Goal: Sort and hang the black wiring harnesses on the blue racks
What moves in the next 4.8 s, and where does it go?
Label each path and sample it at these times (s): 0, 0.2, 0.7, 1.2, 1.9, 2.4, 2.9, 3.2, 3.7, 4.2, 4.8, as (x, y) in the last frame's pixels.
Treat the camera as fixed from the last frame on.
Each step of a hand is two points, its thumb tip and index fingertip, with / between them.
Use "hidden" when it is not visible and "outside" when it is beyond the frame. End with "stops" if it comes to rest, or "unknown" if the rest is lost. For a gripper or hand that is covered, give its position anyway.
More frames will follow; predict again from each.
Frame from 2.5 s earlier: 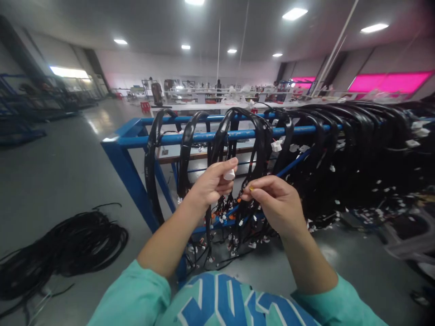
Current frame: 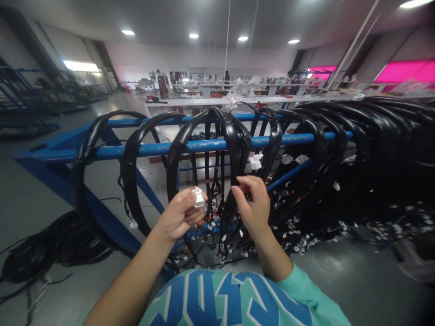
black wiring harness with white connectors: (235, 165) (233, 166) (212, 173) (211, 172) (212, 171) (213, 171) (213, 174) (213, 170) (211, 174) (212, 174) (218, 195)
black wiring harness with white connectors: (274, 149) (274, 149) (274, 149) (274, 149) (274, 149) (265, 155) (271, 152) (262, 153) stops
black wiring harness with white connectors: (319, 158) (319, 158) (319, 158) (319, 158) (319, 158) (319, 158) (319, 158) (319, 158) (317, 154) (311, 157) (302, 162)
left hand: (198, 194)/(205, 201) (187, 193)/(201, 199) (216, 219)/(213, 211) (216, 227)/(214, 223) (216, 229)/(214, 222) (220, 232)/(214, 227) (222, 232)/(216, 227) (227, 229)/(219, 224) (227, 230)/(217, 226) (230, 237)/(221, 229) (246, 276)/(236, 270)
right hand: (232, 189)/(234, 181) (227, 191)/(233, 180) (216, 189)/(221, 172) (227, 170)/(231, 148) (222, 194)/(230, 172) (232, 99)/(230, 92) (272, 102)/(270, 83) (316, 133)/(310, 126) (293, 152)/(289, 152) (301, 155)/(293, 157) (249, 262)/(233, 254)

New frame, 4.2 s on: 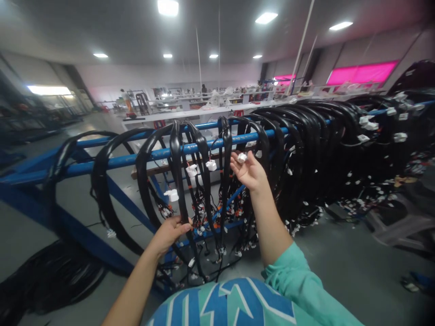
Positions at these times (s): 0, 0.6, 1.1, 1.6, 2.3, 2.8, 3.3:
black wiring harness with white connectors: (178, 177) (187, 195) (199, 239) (216, 293) hidden hidden hidden
left hand: (195, 226)/(192, 224) (215, 258)/(209, 257) outside outside unknown
right hand: (247, 152)/(240, 153) (216, 246)/(208, 245) outside outside unknown

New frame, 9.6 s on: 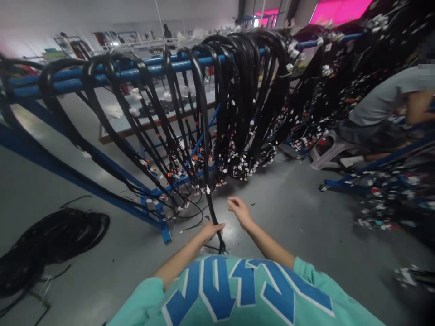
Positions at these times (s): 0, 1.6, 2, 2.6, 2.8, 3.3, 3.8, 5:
black wiring harness with white connectors: (173, 100) (173, 100) (173, 100) (173, 100) (173, 100) (173, 100) (173, 100) (166, 80)
black wiring harness with white connectors: hidden (314, 203) (205, 119) (153, 89) (162, 79) (189, 74) (189, 74) (179, 85)
black wiring harness with white connectors: (219, 104) (219, 104) (219, 104) (219, 104) (219, 104) (215, 84) (215, 72) (231, 63)
right hand: (227, 203)/(228, 204) (344, 268)/(324, 261) unknown

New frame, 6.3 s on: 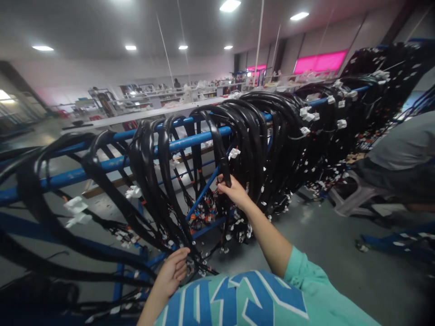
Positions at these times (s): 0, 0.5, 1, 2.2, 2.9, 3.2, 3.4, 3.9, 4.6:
black wiring harness with white connectors: (224, 165) (220, 167) (229, 165) (225, 152) (228, 143) (231, 145) (231, 144) (229, 143) (223, 146)
black wiring harness with white connectors: hidden (245, 155) (245, 155) (250, 147) (252, 149) (262, 148) (270, 144) (263, 142) (242, 141)
left hand: (189, 251)/(188, 250) (201, 227)/(199, 228) (200, 160)/(200, 157) (217, 100)/(214, 97) (221, 99)/(223, 96) (223, 99)/(223, 97) (225, 100)/(224, 96) (223, 103)/(223, 100) (207, 110)/(208, 104)
right hand: (217, 185)/(217, 179) (215, 213)/(212, 198) (233, 214)/(228, 205) (246, 146)/(247, 138) (248, 154)/(248, 157) (285, 140)/(280, 141) (290, 139)/(284, 129) (284, 140)/(275, 141) (234, 147)/(236, 152)

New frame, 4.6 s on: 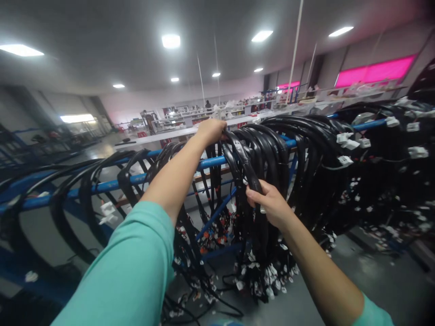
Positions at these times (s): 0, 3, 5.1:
black wiring harness with white connectors: (237, 177) (197, 145) (201, 167)
black wiring harness with white connectors: (255, 186) (216, 145) (216, 145)
left hand: (223, 138)/(224, 131) (215, 112)/(208, 119) (208, 172)/(207, 169)
right hand: (245, 190)/(249, 193) (224, 98)/(220, 108) unknown

